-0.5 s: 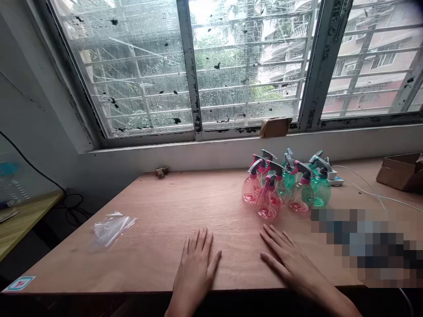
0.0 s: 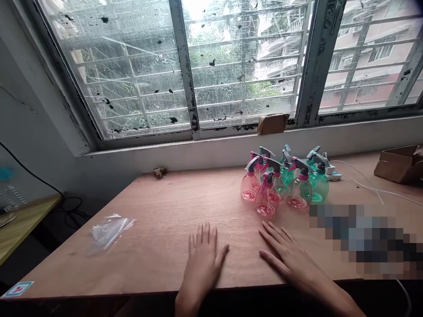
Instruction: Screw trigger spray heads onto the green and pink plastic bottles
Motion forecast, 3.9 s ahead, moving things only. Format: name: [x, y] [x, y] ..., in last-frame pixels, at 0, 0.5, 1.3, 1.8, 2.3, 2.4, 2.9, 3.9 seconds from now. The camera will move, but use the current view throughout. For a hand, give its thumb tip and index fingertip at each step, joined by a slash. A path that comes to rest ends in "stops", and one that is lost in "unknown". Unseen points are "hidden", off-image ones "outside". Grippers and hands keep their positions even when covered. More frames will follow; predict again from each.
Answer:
pink plastic bottle: [266, 203] [266, 203] [258, 256] [242, 257] [235, 252] [233, 251] [238, 251] [176, 214]
pink and grey spray head: [268, 178] [268, 178] [269, 205] [272, 220] [275, 225] [274, 226] [275, 222] [277, 230]
left hand: [225, 247]/[216, 228] [270, 281]/[263, 246] [250, 272]/[226, 228] [250, 281]/[227, 237] [222, 243]/[229, 237] [207, 236]/[227, 233] [228, 251]/[228, 233] [183, 223]/[169, 214]
right hand: [260, 252]/[258, 230] [273, 214]/[274, 199] [265, 217]/[265, 225] [264, 226]/[268, 245] [268, 232]/[267, 253] [266, 232]/[264, 253] [267, 227]/[272, 245] [280, 193]/[253, 179]

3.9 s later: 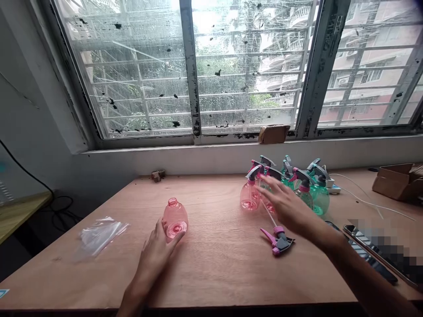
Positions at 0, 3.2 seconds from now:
pink plastic bottle: [249, 197] [148, 240]
pink and grey spray head: [254, 173] [269, 229]
left hand: [181, 229]/[167, 219] [152, 247]/[146, 234]
right hand: [283, 203]/[256, 187] [263, 221]/[250, 214]

